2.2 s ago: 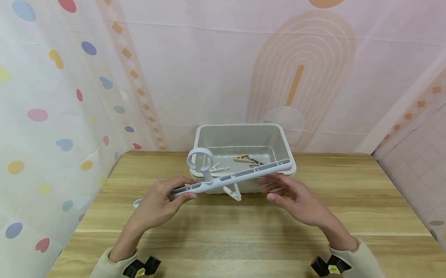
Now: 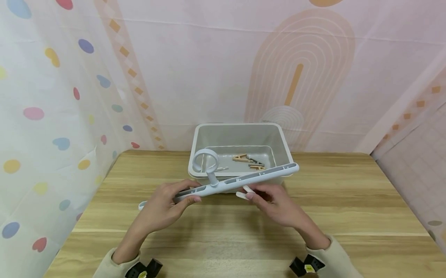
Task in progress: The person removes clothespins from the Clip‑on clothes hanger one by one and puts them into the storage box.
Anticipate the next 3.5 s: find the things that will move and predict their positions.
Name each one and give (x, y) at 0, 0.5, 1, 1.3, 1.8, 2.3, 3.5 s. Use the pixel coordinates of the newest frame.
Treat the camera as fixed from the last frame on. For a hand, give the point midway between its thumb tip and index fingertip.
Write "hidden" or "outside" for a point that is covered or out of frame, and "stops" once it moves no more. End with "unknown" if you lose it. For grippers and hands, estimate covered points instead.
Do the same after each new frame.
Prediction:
white clothespin: (247, 194) (253, 191) (253, 190) (252, 191) (252, 190) (254, 190) (278, 179)
right hand: (234, 194) (240, 191) (239, 188) (239, 187) (240, 187) (239, 187) (267, 177)

